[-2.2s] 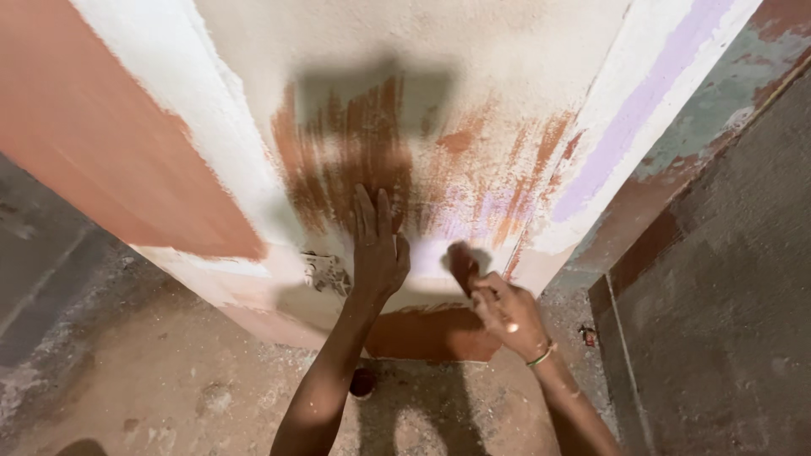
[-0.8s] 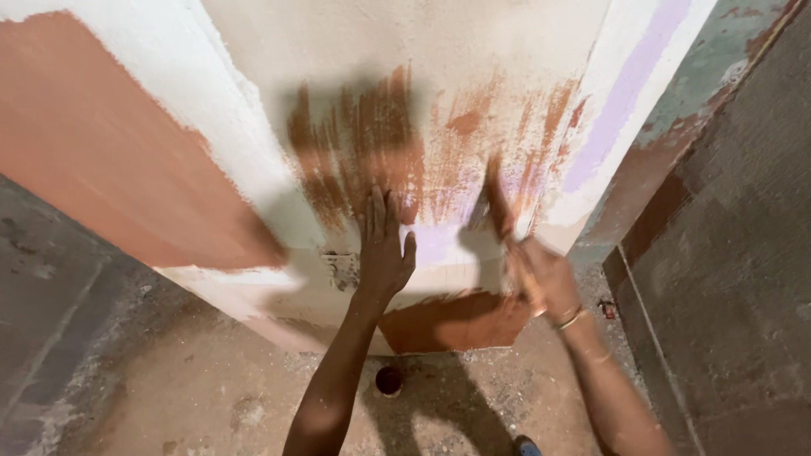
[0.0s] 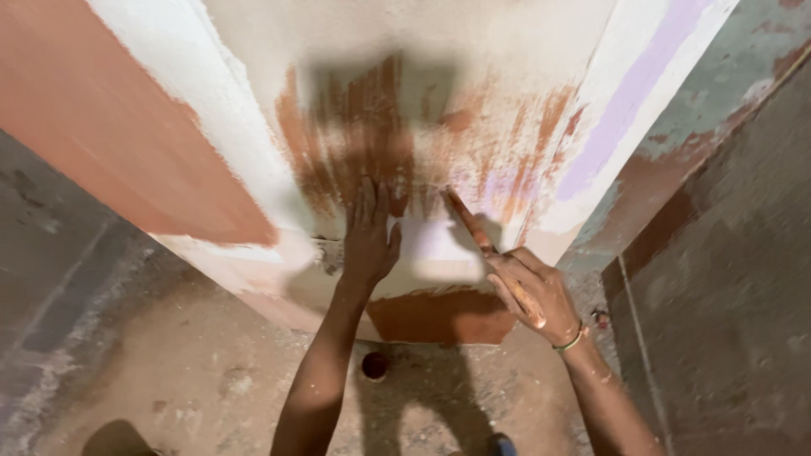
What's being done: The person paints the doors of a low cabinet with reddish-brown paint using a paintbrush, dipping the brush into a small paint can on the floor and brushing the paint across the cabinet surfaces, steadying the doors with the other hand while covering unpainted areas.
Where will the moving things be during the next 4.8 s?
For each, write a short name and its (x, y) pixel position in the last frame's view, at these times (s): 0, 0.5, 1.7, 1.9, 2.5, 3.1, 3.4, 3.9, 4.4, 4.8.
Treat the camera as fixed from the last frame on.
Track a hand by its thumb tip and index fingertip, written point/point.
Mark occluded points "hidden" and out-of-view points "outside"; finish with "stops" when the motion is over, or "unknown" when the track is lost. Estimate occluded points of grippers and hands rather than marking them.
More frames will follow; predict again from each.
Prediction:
wide paintbrush with wooden handle: (489, 253) (439, 247) (369, 366) (359, 365) (363, 366) (402, 343) (444, 287) (458, 227) (577, 201) (509, 205)
left hand: (397, 223)/(380, 182) (366, 212)/(336, 170) (354, 387)/(338, 363) (354, 385)/(341, 362) (350, 396)/(336, 374) (346, 374)/(327, 350) (355, 286)/(333, 251) (368, 227)/(338, 183) (365, 208)/(336, 158) (409, 201)/(389, 153)
right hand: (485, 277)/(484, 256) (441, 267)/(440, 258) (362, 368)/(363, 362) (344, 365)/(345, 357) (349, 361)/(352, 354) (415, 361)/(407, 351) (468, 319)/(456, 297) (475, 256)/(467, 234) (596, 222)/(591, 202) (509, 241)/(500, 215)

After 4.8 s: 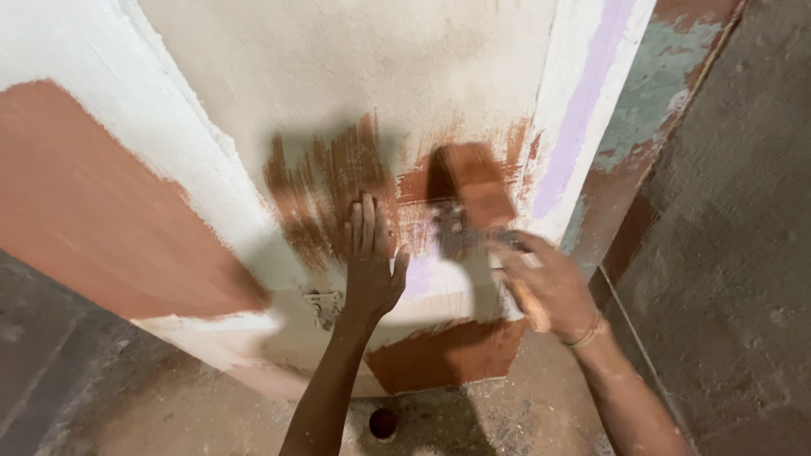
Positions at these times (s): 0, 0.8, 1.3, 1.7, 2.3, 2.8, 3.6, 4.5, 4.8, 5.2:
wide paintbrush with wooden handle: (498, 234) (446, 233) (416, 309) (380, 248) (347, 261) (358, 312) (350, 297) (329, 255) (345, 289) (362, 248)
left hand: (403, 246)/(377, 204) (364, 261)/(331, 223) (332, 261)/(293, 228) (313, 262)/(278, 231) (303, 263)/(282, 231) (298, 262)/(277, 232) stops
right hand: (505, 268)/(492, 245) (445, 274)/(439, 246) (420, 326)/(414, 322) (388, 286)/(371, 268) (353, 276)/(339, 258) (356, 318)/(346, 302) (350, 309)/(347, 301) (333, 272)/(331, 259) (343, 293)/(347, 285) (360, 261)/(368, 262)

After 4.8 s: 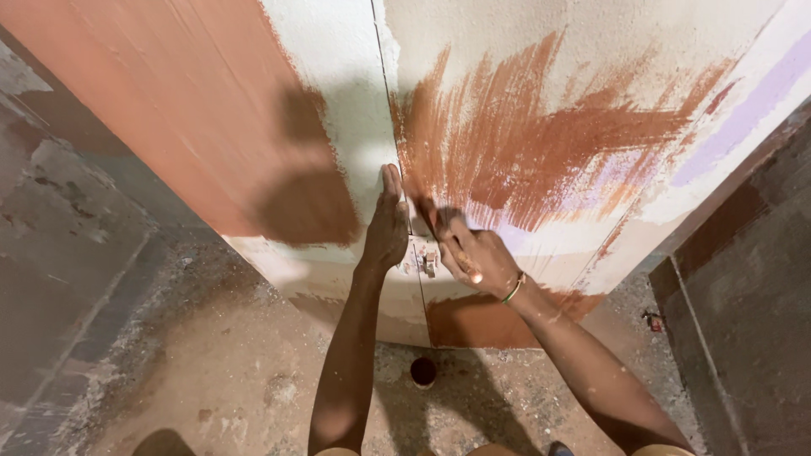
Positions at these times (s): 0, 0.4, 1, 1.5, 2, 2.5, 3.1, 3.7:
wide paintbrush with wooden handle: (445, 233) (486, 191) (539, 211) (555, 275) (590, 256) (635, 215) (637, 206) (681, 199)
left hand: (402, 201)/(383, 165) (405, 200)/(383, 166) (468, 221)/(435, 175) (533, 226)/(506, 174) (576, 226)/(550, 176) (572, 227)/(542, 179) (558, 230)/(527, 183) (574, 223)/(542, 174)
right hand: (442, 237)/(447, 229) (483, 204)/(488, 206) (538, 217)/(541, 216) (550, 274)/(555, 272) (586, 265)/(593, 265) (632, 232)/(639, 233) (620, 248)/(632, 243) (665, 243)/(675, 231)

